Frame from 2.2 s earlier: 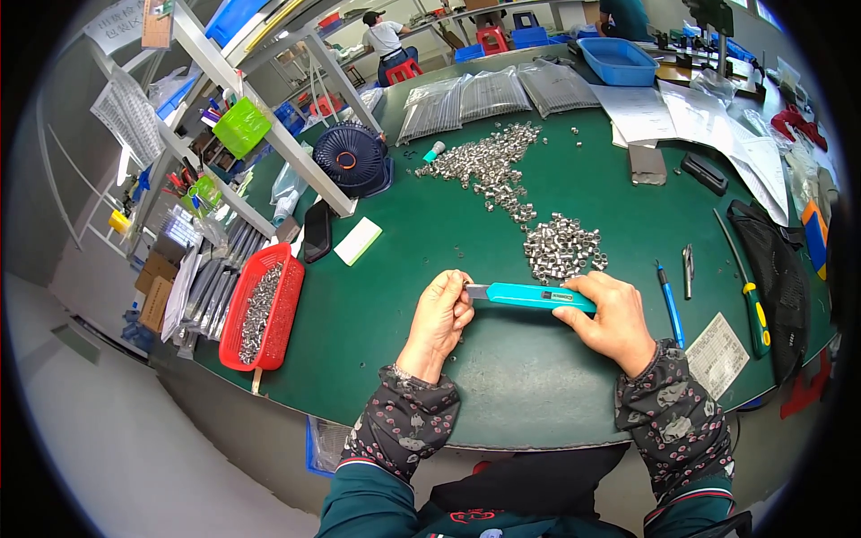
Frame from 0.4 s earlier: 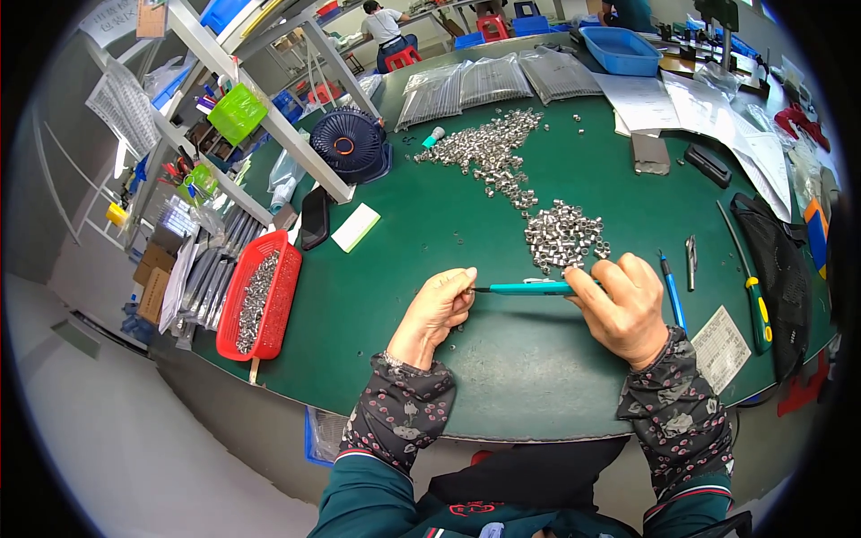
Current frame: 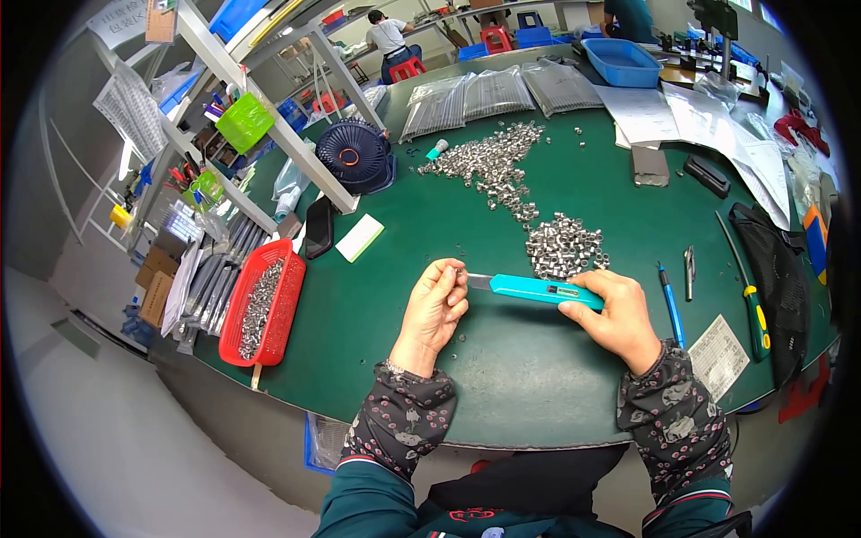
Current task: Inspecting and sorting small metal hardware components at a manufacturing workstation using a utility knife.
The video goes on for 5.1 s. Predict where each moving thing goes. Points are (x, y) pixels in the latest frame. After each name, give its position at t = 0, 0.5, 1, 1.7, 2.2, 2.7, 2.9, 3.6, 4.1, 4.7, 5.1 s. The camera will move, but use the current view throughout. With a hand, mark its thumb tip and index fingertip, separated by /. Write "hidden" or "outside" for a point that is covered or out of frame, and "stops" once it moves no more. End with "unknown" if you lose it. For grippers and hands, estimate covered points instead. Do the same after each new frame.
teal utility knife: (538, 291) (536, 294) (534, 289) (544, 266) (538, 280) (546, 267) (546, 269) (537, 289) (546, 266) (538, 289) (537, 291)
right hand: (566, 312)/(575, 288) (565, 312)/(572, 299) (567, 309)/(578, 284) (579, 293)/(588, 269) (568, 298)/(576, 280) (574, 289)/(581, 274) (574, 290)/(581, 273) (568, 304)/(573, 289) (576, 294)/(586, 269) (567, 307)/(573, 287) (567, 308)/(573, 290)

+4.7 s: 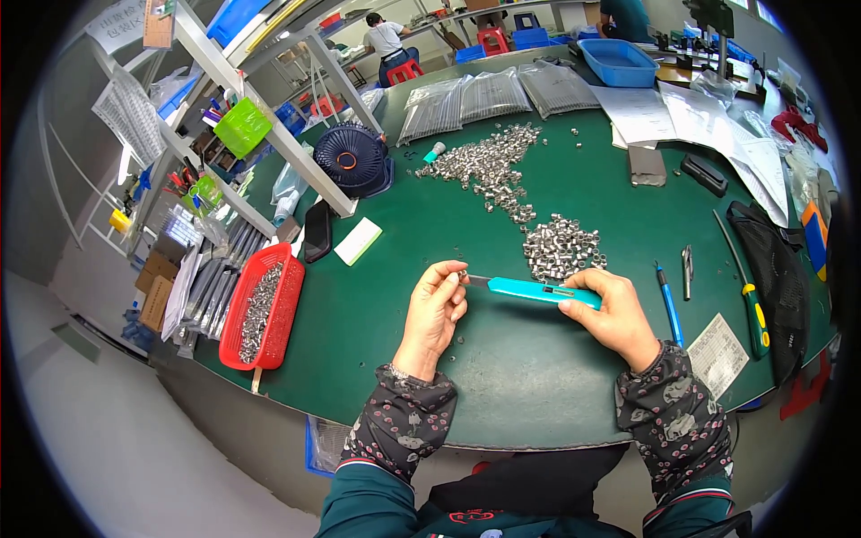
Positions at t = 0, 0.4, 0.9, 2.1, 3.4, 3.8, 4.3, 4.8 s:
teal utility knife: (535, 291) (535, 293) (533, 290) (566, 233) (537, 291) stops
handful of small metal parts: (463, 276) (465, 278) (463, 280) (469, 299) (462, 277) (466, 283) (465, 288) (464, 292)
left hand: (454, 274)/(461, 266) (459, 275)/(466, 267) (457, 277)/(466, 272) (465, 266)/(471, 281) (452, 275)/(461, 271) (456, 277)/(467, 278) (455, 276)/(466, 284) (457, 273)/(463, 290)
right hand: (565, 308)/(571, 288) (565, 310)/(571, 291) (568, 309)/(571, 282) (588, 264)/(595, 252) (567, 308)/(571, 290) (566, 313)/(570, 294) (566, 311)/(573, 288) (566, 310)/(573, 286)

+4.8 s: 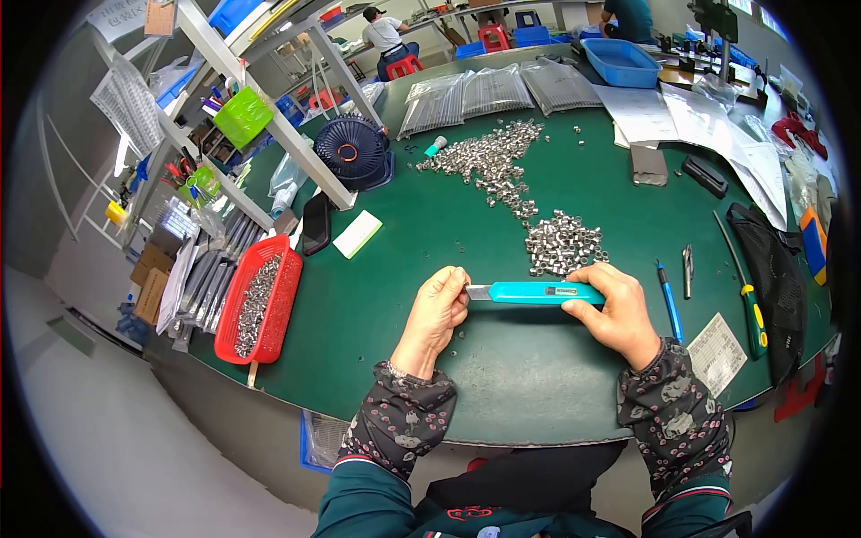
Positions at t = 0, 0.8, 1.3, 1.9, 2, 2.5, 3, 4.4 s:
teal utility knife: (537, 292) (538, 296) (538, 296) (536, 287) (536, 288) (537, 291) (537, 288) (546, 276)
handful of small metal parts: (465, 286) (470, 299) (474, 302) (461, 274) (463, 273) (466, 279) (465, 280) (459, 272)
left hand: (458, 268)/(465, 285) (468, 282)/(462, 303) (474, 285)/(468, 309) (452, 271)/(456, 265) (455, 275)/(458, 266) (461, 275)/(466, 268) (460, 276)/(469, 274) (451, 270)/(464, 266)
right hand: (568, 306)/(575, 283) (577, 305)/(581, 276) (585, 303)/(585, 282) (568, 307)/(572, 292) (568, 306)/(572, 293) (571, 304)/(576, 288) (570, 302)/(578, 279) (576, 294)/(589, 271)

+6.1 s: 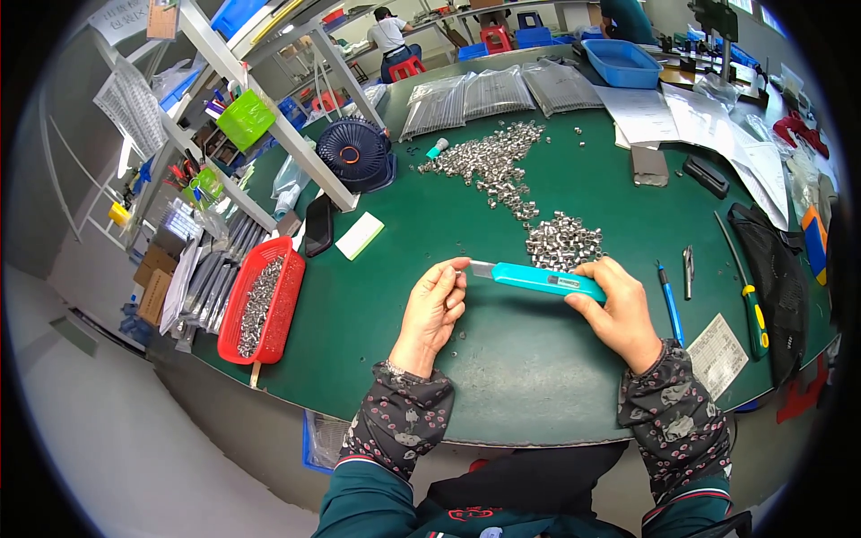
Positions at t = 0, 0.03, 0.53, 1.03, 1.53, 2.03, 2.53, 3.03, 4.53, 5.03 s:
teal utility knife: (540, 280) (538, 280) (535, 290) (569, 232) (567, 233) (555, 254) (538, 288) (536, 291) (540, 282) (537, 292)
left hand: (450, 266)/(463, 264) (449, 266)/(462, 263) (455, 271)/(467, 275) (447, 266)/(462, 280) (526, 281)/(520, 268) (473, 274)/(473, 272) (456, 274)/(466, 267) (457, 273)/(467, 276) (450, 268)/(461, 267) (457, 270)/(468, 280)
right hand: (572, 297)/(583, 274) (571, 299)/(581, 276) (566, 309)/(575, 288) (597, 266)/(612, 246) (594, 266)/(609, 244) (584, 279)/(597, 259) (570, 306)/(574, 285) (569, 307)/(575, 288) (571, 301)/(580, 277) (568, 309)/(577, 285)

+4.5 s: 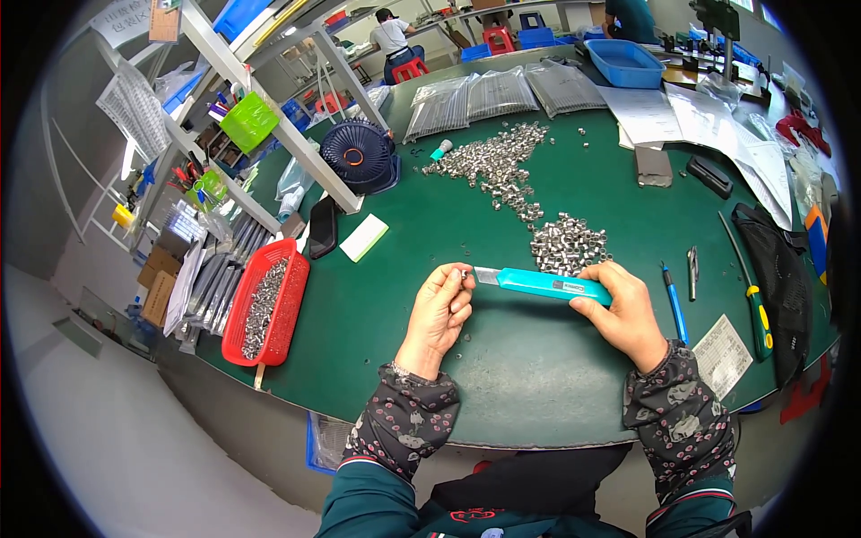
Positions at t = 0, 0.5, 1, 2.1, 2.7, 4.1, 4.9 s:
teal utility knife: (545, 284) (542, 294) (539, 298) (543, 291) (541, 297) (570, 239) (540, 296)
handful of small metal parts: (464, 274) (472, 285) (469, 295) (468, 280) (476, 292) hidden (471, 282)
left hand: (455, 271)/(466, 270) (461, 272)/(473, 282) (463, 272)/(468, 297) (451, 271)/(465, 274) (468, 276)/(474, 292) (535, 276)/(528, 272) (457, 272)/(470, 277)
right hand: (576, 303)/(585, 279) (573, 311)/(582, 286) (574, 311)/(586, 288) (573, 309)/(582, 282) (576, 311)/(583, 286) (592, 268)/(605, 253) (569, 314)/(577, 296)

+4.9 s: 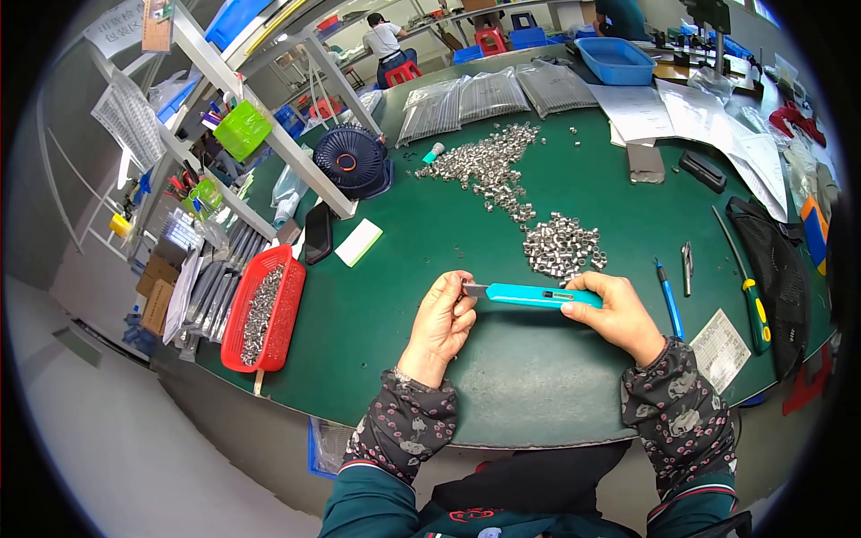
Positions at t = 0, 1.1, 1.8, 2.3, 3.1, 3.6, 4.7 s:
teal utility knife: (534, 296) (540, 286) (535, 296) (535, 296) (545, 277) (542, 286) (536, 294)
right hand: (564, 313)/(571, 295) (570, 305)/(578, 282) (566, 312)/(573, 291) (567, 311)/(575, 287) (576, 297)/(585, 276) (571, 304)/(580, 285) (567, 310)/(574, 291)

